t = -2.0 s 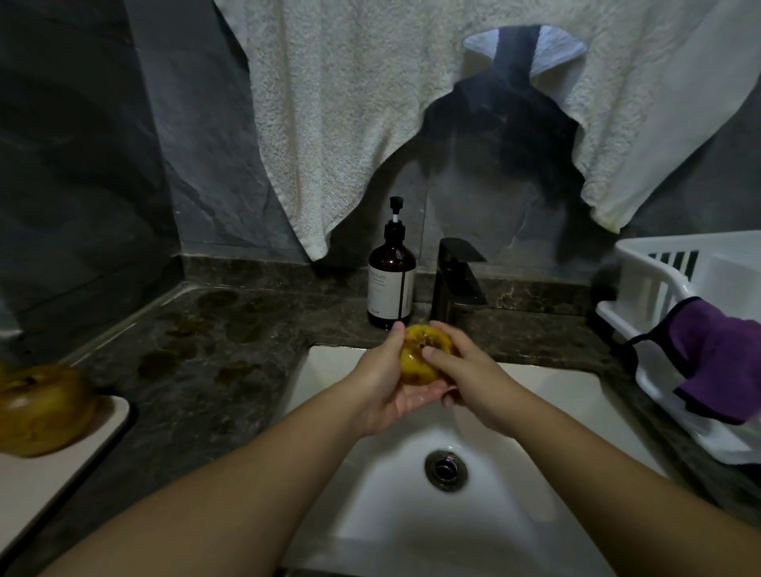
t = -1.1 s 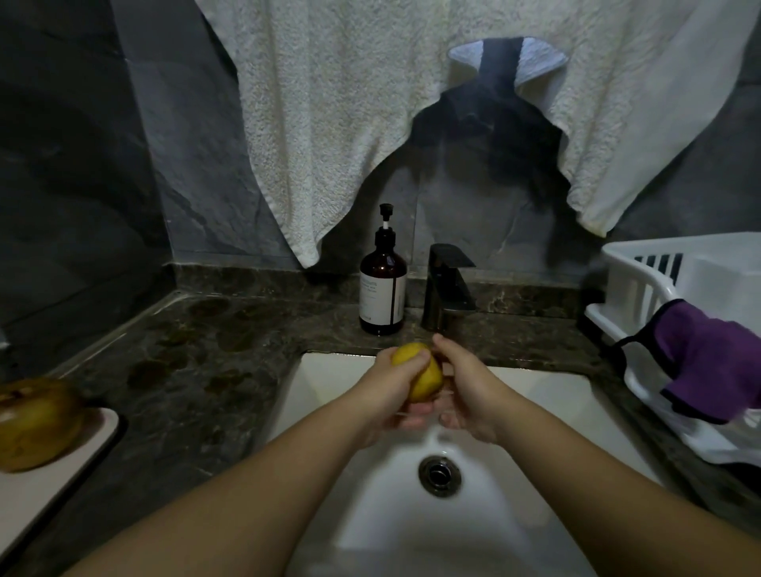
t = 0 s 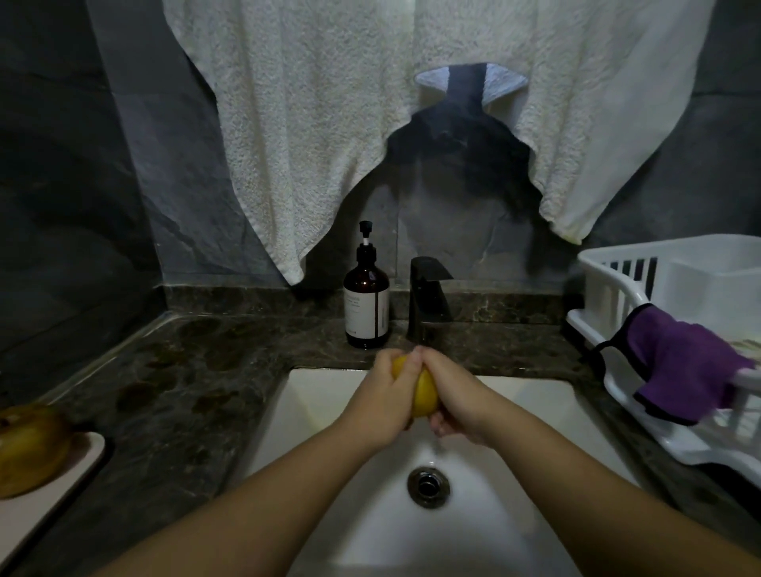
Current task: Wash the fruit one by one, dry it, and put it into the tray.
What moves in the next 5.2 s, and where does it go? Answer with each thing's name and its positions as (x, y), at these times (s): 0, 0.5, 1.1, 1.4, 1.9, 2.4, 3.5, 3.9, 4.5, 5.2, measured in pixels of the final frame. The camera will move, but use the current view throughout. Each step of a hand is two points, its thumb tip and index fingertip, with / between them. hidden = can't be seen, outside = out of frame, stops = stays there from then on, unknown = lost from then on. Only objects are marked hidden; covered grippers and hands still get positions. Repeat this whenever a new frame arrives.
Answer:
small yellow pear: (417, 385) (436, 378) (427, 359) (429, 360) (433, 367) (441, 387) (441, 391) (445, 385) (442, 390) (444, 393)
left hand: (417, 347)/(412, 353) (438, 358)/(445, 379) (421, 339)/(427, 351) (424, 341)/(432, 354) (429, 347)/(435, 360) (433, 348)/(439, 382) (432, 344)/(449, 387) (433, 338)/(441, 374) (432, 344)/(449, 387) (431, 343)/(440, 379)
right hand: (414, 347)/(406, 375) (469, 323)/(456, 325) (435, 293)/(436, 277) (434, 294)/(435, 271) (464, 291)/(455, 289) (438, 348)/(431, 372) (439, 349)/(436, 358) (444, 342)/(436, 355) (439, 350)/(435, 357) (440, 348)/(433, 363)

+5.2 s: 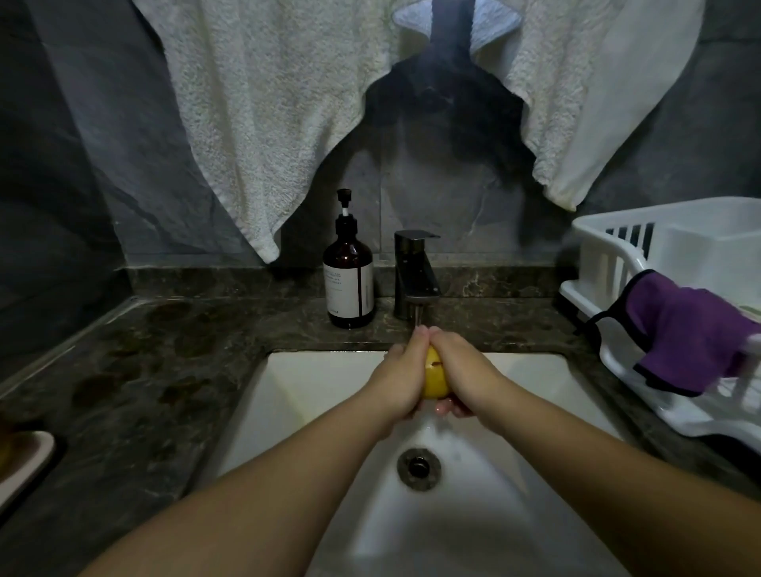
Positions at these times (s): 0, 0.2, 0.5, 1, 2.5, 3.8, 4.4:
left hand: (418, 320)/(429, 358) (414, 313)/(425, 349) (416, 315)/(422, 353) (415, 315)/(423, 345) (415, 319)/(423, 360) (412, 320)/(415, 349) (414, 320)/(427, 358)

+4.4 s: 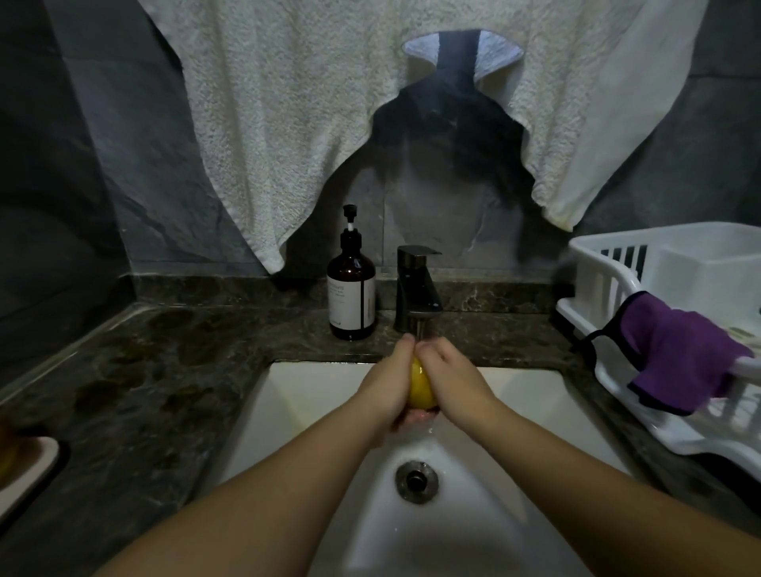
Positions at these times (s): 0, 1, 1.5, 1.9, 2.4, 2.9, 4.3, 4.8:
small yellow pear: (420, 381) (412, 379) (414, 371) (409, 381) (409, 379) (415, 365) (419, 372) (423, 367)
left hand: (415, 334)/(427, 371) (406, 328)/(421, 376) (412, 329)/(409, 353) (400, 326)/(411, 362) (402, 331)/(420, 377) (395, 335)/(419, 369) (401, 335)/(423, 361) (407, 329)/(421, 363)
right hand: (422, 337)/(416, 353) (412, 331)/(402, 346) (418, 333)/(404, 367) (408, 335)/(400, 347) (406, 329)/(406, 351) (414, 365)/(420, 334) (415, 375)/(409, 340) (409, 385)/(415, 341)

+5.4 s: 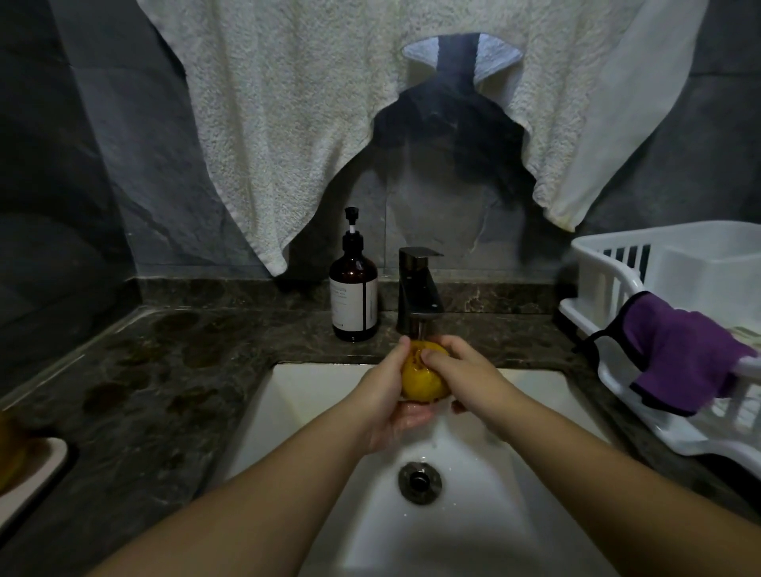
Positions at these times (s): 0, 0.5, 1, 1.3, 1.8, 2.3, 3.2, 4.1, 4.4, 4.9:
left hand: (413, 339)/(429, 364) (401, 326)/(423, 359) (405, 327)/(420, 358) (404, 329)/(423, 359) (408, 325)/(425, 355) (411, 321)/(416, 347) (414, 326)/(424, 361) (410, 327)/(416, 356) (411, 327)/(429, 370) (423, 330)/(423, 346)
right hand: (422, 345)/(420, 337) (419, 357)/(418, 329) (420, 376)/(417, 350) (418, 378)/(415, 351) (425, 369)/(431, 341) (424, 328)/(424, 353) (419, 329)/(412, 345) (415, 329)/(408, 349) (415, 328)/(412, 349) (426, 329)/(416, 345)

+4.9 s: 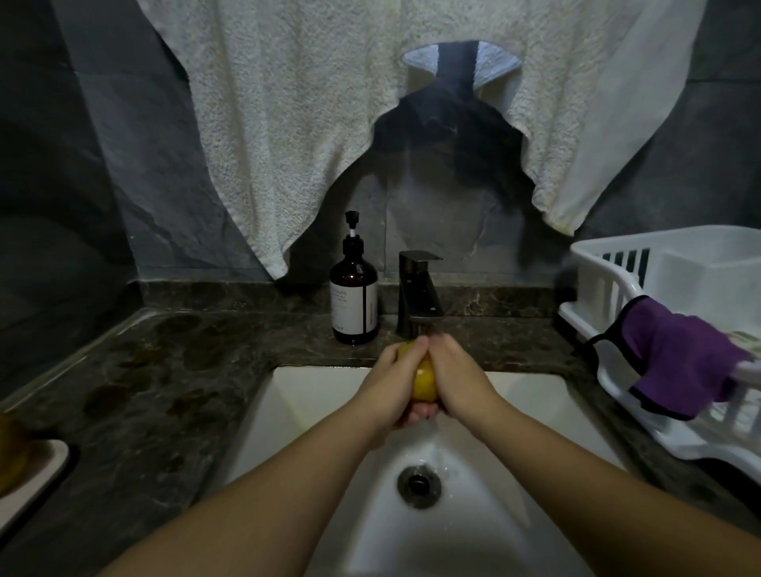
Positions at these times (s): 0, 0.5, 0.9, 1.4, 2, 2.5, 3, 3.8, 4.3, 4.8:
small yellow pear: (421, 372) (424, 378) (421, 372) (419, 375) (422, 365) (426, 418) (500, 395) (531, 356) (521, 333) (509, 325)
purple cloth with black trim: (679, 356) (679, 356) (679, 356) (679, 356) (679, 356) (679, 356) (668, 395) (571, 310) (567, 303) (563, 303)
left hand: (423, 334)/(423, 350) (419, 332)/(428, 371) (420, 333)/(430, 378) (446, 367)/(414, 342) (440, 366)/(411, 341) (450, 442)/(413, 391) (542, 433)/(485, 365) (534, 309)/(547, 319) (504, 286)/(525, 308) (476, 277)/(505, 308)
right hand: (426, 332)/(416, 349) (434, 331)/(421, 351) (429, 331)/(416, 349) (417, 346)/(415, 339) (450, 274)/(438, 254) (497, 381)/(489, 380) (602, 331)/(569, 306) (549, 309)/(556, 293) (556, 298)/(557, 262) (548, 301)/(550, 267)

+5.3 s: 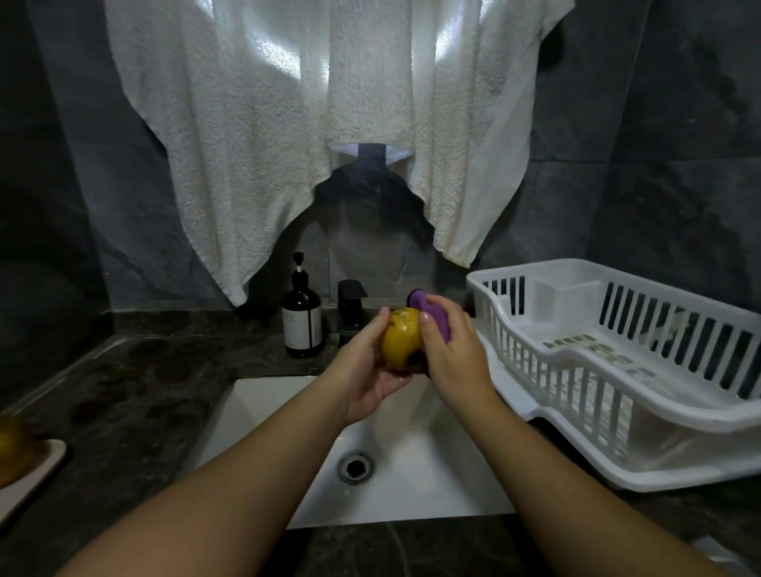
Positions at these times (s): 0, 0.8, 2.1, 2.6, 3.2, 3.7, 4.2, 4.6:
small yellow pear: (404, 339) (383, 331) hidden (409, 335) (413, 289) (440, 281) (433, 274) (268, 249)
purple cloth with black trim: (432, 316) (404, 344) (414, 360) (431, 369) (437, 302) (482, 257) (464, 247) (441, 219)
left hand: (392, 308)/(411, 328) (368, 306)/(403, 326) (430, 389)/(415, 355) (434, 334)/(393, 312) (426, 282)/(410, 290) (459, 280)/(428, 271) (455, 279)/(425, 260) (291, 266)/(264, 240)
right hand: (422, 314)/(423, 296) (398, 364)/(406, 315) (407, 371)/(392, 347) (447, 350)/(438, 312) (437, 301)/(438, 313) (488, 265)/(492, 256) (463, 253)/(457, 256) (247, 255)/(273, 249)

